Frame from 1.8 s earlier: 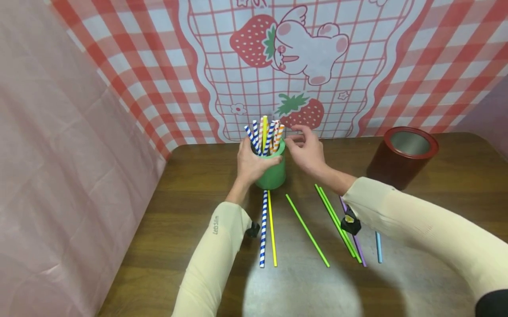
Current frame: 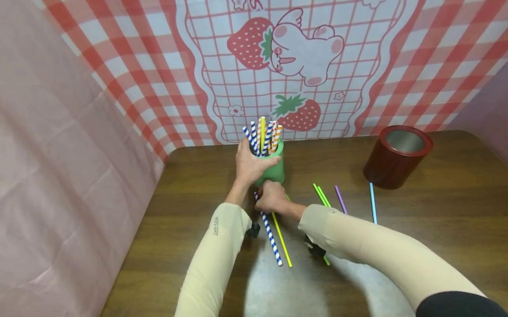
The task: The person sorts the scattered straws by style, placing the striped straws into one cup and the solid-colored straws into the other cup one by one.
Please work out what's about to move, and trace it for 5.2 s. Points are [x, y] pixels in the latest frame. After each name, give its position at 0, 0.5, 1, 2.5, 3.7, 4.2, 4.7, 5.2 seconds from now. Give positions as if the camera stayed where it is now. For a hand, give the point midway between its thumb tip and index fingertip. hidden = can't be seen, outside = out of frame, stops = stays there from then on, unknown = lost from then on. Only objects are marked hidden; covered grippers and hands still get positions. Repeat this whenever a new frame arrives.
blue and white striped straw: [268, 230] [269, 224] [273, 219] [304, 121] hidden hidden hidden hidden
right hand: [265, 204] [268, 195] [277, 186] [333, 100] [287, 110] [360, 102] [404, 137] [404, 140]

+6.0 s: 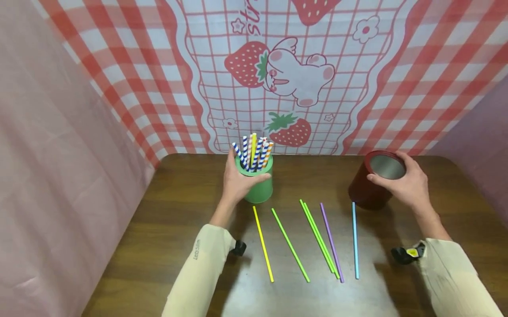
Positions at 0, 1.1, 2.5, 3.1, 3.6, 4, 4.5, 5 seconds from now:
yellow straw: [264, 244] [257, 243] [330, 178] [358, 195] stops
green straw: [291, 245] [291, 245] [291, 245] [291, 245] [291, 245] [291, 245] [294, 243] [281, 248]
dark red cup: [376, 180] [376, 193] [370, 220] [368, 217] [368, 211] stops
left hand: [256, 160] [259, 219] [305, 155] [347, 171] [350, 176] [332, 181] [285, 211] [285, 217]
right hand: [388, 164] [385, 177] [371, 205] [370, 204] [369, 199] stops

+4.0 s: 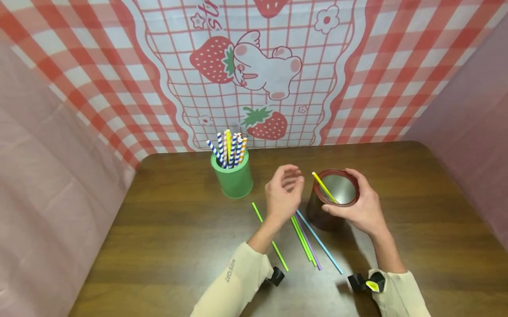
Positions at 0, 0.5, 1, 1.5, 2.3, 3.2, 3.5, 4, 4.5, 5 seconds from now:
green straw: [271, 238] [269, 237] [257, 243] [260, 218] [269, 178] [310, 177] [317, 182] [323, 186] stops
green straw: [299, 235] [299, 235] [299, 235] [299, 235] [299, 235] [299, 235] [299, 235] [299, 235] [299, 235] [288, 229]
left hand: [304, 174] [263, 205] [263, 211] [263, 182] [254, 153] [295, 155] [306, 165] [299, 176] [292, 200] [290, 204]

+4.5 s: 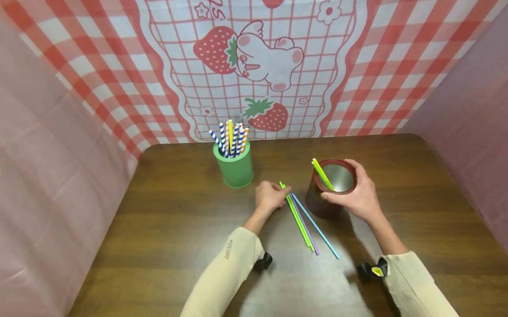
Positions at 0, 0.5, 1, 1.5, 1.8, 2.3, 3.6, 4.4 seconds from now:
green straw: [294, 216] [288, 216] [285, 214] [285, 172] [288, 154] [295, 143] [324, 174] hidden
left hand: [292, 190] [290, 194] [289, 190] [281, 145] [277, 126] [282, 117] [307, 155] [291, 192]

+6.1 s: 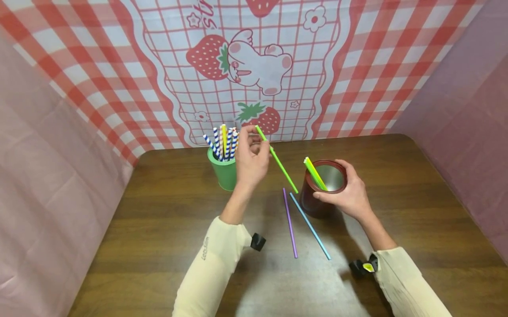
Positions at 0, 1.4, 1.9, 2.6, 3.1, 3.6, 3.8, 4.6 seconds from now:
green straw: [277, 159] [310, 172] [315, 176] hidden hidden hidden hidden hidden
purple straw: [290, 223] [290, 223] [290, 223] [291, 225] [283, 224] [282, 184] [281, 167] [298, 162]
left hand: [270, 138] [304, 162] [303, 168] [287, 201] [288, 196] [278, 157] [271, 144] [286, 143]

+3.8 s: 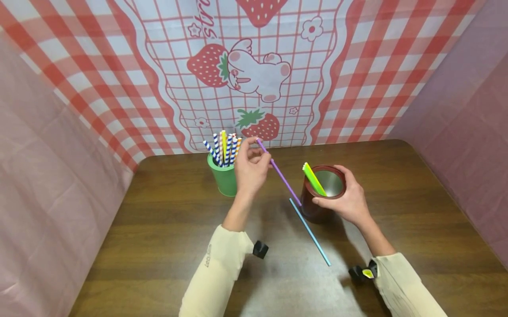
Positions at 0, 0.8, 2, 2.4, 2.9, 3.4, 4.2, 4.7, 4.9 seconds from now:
purple straw: [279, 173] [296, 168] [311, 181] stops
light blue straw: [310, 232] [310, 232] [310, 232] [310, 231] [310, 232] [304, 235] [294, 195] [289, 156] [291, 156]
left hand: [270, 149] [285, 149] [293, 181] [298, 196] [300, 199] [297, 200] [281, 159] [266, 125] [268, 125]

